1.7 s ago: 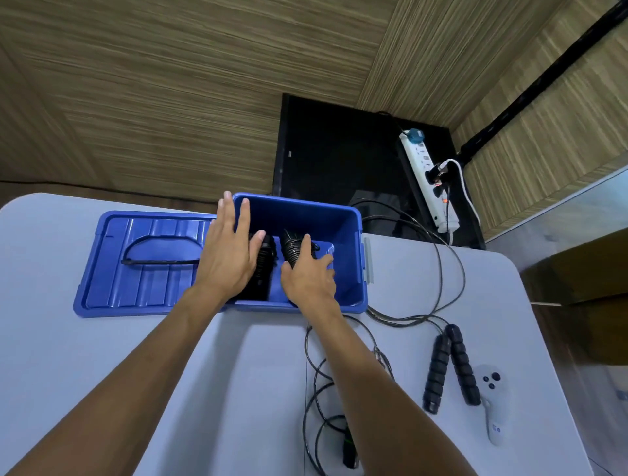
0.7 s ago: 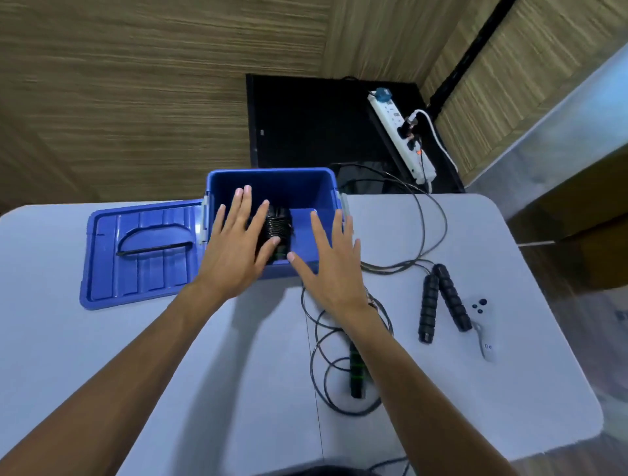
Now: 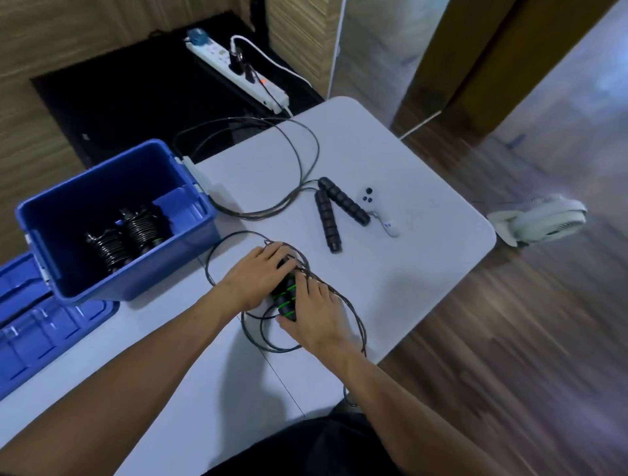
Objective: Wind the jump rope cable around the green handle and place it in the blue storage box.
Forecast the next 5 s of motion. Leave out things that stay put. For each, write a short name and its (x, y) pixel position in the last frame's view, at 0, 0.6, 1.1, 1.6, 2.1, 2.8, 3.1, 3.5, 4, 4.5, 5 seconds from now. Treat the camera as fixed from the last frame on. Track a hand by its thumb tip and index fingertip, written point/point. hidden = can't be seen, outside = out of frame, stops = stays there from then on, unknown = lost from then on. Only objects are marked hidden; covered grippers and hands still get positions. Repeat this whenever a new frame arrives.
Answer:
jump rope with green-striped black handles: (286, 292) (263, 296) (143, 297) (126, 308) (131, 305) (134, 295) (123, 267) (111, 213) (126, 163) (108, 198) (83, 219)
left hand: (261, 282)/(295, 256) (260, 314)/(255, 273) (152, 313)/(125, 267) (132, 326)/(112, 287) (138, 319)/(113, 290) (140, 310)/(113, 267) (82, 316)/(107, 321) (119, 312)/(123, 342) outside (104, 281)/(44, 273) (177, 255)/(186, 253)
right hand: (279, 322)/(302, 283) (280, 309)/(278, 280) (175, 293)/(151, 255) (166, 298)/(137, 267) (175, 288)/(126, 259) (177, 283)/(150, 254) (176, 253)/(153, 228) (165, 210)/(158, 181) (173, 177)/(186, 153) (155, 217)/(142, 183) (103, 255)/(141, 215)

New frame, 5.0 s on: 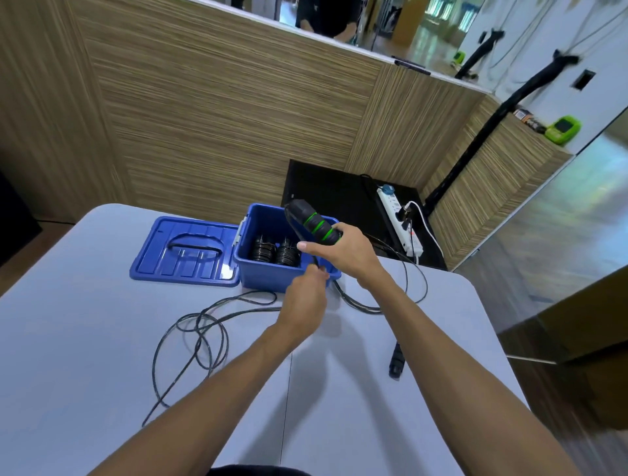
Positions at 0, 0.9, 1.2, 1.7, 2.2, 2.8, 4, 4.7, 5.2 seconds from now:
jump rope with green-striped black handles: (317, 225) (269, 304) (305, 266) (289, 251) (287, 255) (293, 247) (331, 278) (323, 248) (298, 288)
left hand: (318, 275)/(319, 279) (281, 271)/(265, 272) (308, 249)/(295, 259) (299, 266)/(309, 279) (301, 265)/(313, 284) (303, 260)/(279, 288) (336, 258)/(332, 261) (324, 276)/(321, 301) (304, 286)/(306, 286)
right hand: (299, 245)/(324, 243) (291, 311)/(283, 277) (315, 269)/(321, 247) (308, 271)/(313, 234) (307, 271)/(311, 241) (299, 268)/(307, 232) (316, 280)/(327, 254) (315, 268)/(336, 258) (291, 312)/(305, 281)

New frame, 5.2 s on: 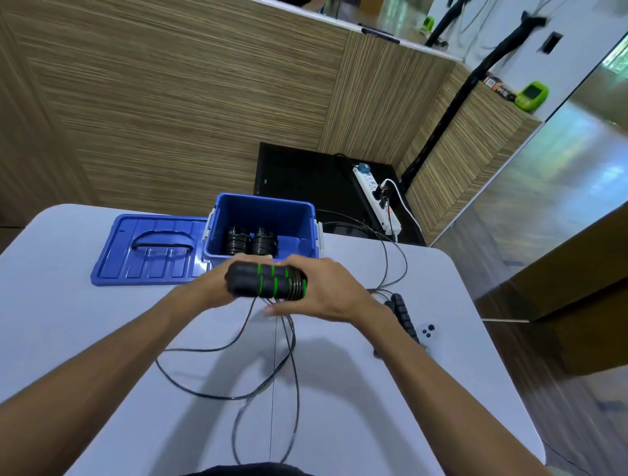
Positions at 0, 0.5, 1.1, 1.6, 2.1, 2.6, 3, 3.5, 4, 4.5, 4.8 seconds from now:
jump rope with green-striped black handles: (272, 282) (265, 299) (280, 244) (258, 245) (227, 240) (199, 247) (174, 263) (150, 274) (178, 280) (216, 228) (218, 229)
left hand: (279, 279)/(281, 278) (284, 266)/(279, 266) (282, 259)/(282, 263) (262, 261)/(271, 286) (231, 261)/(239, 284) (202, 267)/(207, 290) (174, 286)/(177, 308) (148, 280)/(164, 258) (143, 243)/(157, 251) (206, 223)/(204, 225) (213, 228)/(214, 244)
right hand: (265, 309)/(278, 274) (258, 314)/(279, 268) (280, 257)/(289, 211) (263, 259)/(281, 212) (232, 258)/(250, 233) (208, 264)/(223, 245) (180, 285)/(188, 256) (136, 299)/(142, 260) (189, 290)/(198, 262) (212, 241)/(232, 213) (217, 244)/(238, 218)

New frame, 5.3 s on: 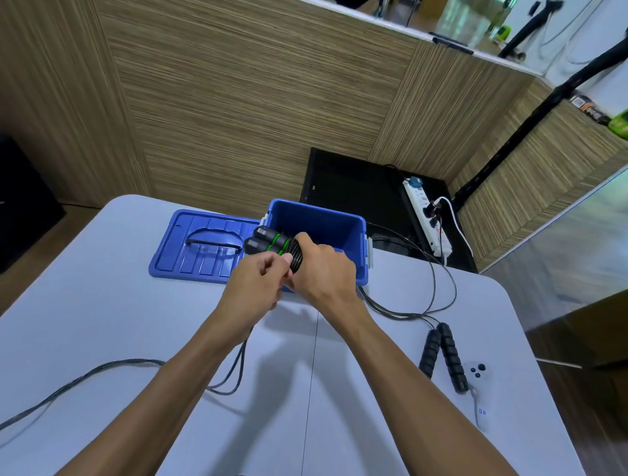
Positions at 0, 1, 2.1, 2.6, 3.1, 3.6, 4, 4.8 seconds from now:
jump rope with green-striped black handles: (280, 248) (276, 260) (285, 269) (286, 275) (290, 281) (276, 304) (273, 321) (304, 267)
left hand: (289, 253)/(287, 280) (276, 271)/(274, 300) (295, 274)/(285, 299) (279, 288)/(271, 316) (275, 303)/(271, 327) (275, 299)/(288, 284) (268, 273)/(279, 280) (295, 268)/(292, 276)
right hand: (280, 261)/(298, 241) (272, 275)/(290, 260) (281, 286)/(305, 267) (278, 291)/(297, 270) (285, 302)/(297, 278) (263, 328)/(275, 291) (270, 344)/(286, 308) (289, 282)/(315, 262)

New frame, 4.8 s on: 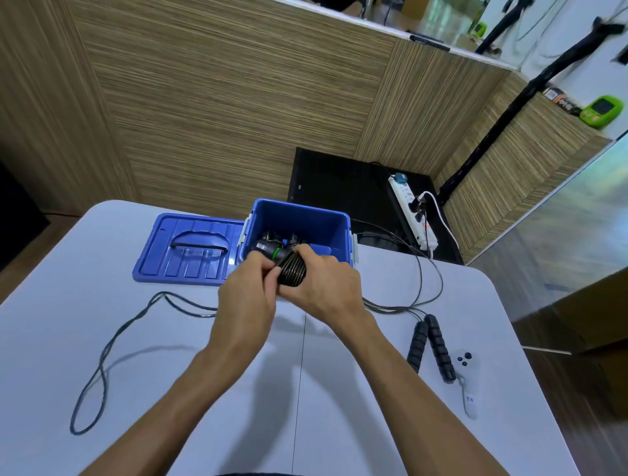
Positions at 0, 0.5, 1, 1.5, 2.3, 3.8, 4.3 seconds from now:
jump rope with green-striped black handles: (285, 264) (292, 262) (291, 261) (278, 317) (303, 284) (304, 310) (285, 308)
left hand: (275, 265)/(272, 272) (281, 273)/(276, 300) (266, 280)/(269, 287) (258, 282)/(252, 295) (286, 269)/(285, 260) (313, 254)/(296, 277) (286, 230)/(271, 250)
right hand: (270, 279)/(297, 258) (281, 276)/(303, 251) (279, 288)/(294, 252) (274, 343)/(276, 296) (295, 299)/(317, 277) (302, 320)/(322, 294) (277, 330)/(300, 298)

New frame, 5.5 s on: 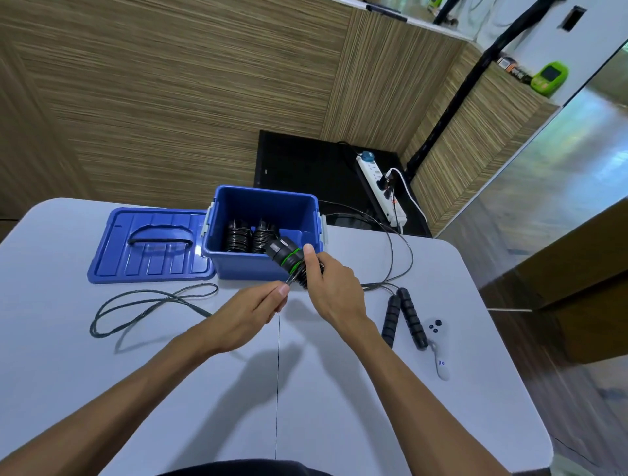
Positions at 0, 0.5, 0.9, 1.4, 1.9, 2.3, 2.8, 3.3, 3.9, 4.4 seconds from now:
jump rope with green-striped black handles: (293, 261) (295, 269) (293, 269) (287, 271) (282, 274) (279, 277) (265, 328) (291, 274) (289, 273) (286, 281)
left hand: (287, 285)/(275, 312) (286, 284)/(290, 290) (273, 288)/(274, 308) (276, 298)/(275, 317) (282, 309)/(277, 329) (266, 302)/(262, 324) (262, 281)/(263, 284) (278, 282)/(282, 278) (273, 284)/(264, 313) (273, 295)/(261, 321)
right hand: (306, 247)/(313, 280) (319, 257)/(314, 280) (317, 256)/(315, 283) (274, 279)/(297, 287) (270, 278)/(286, 281) (264, 291)/(283, 284) (262, 349)/(286, 311) (279, 289)/(293, 259) (273, 298)/(287, 267) (286, 308)/(290, 278)

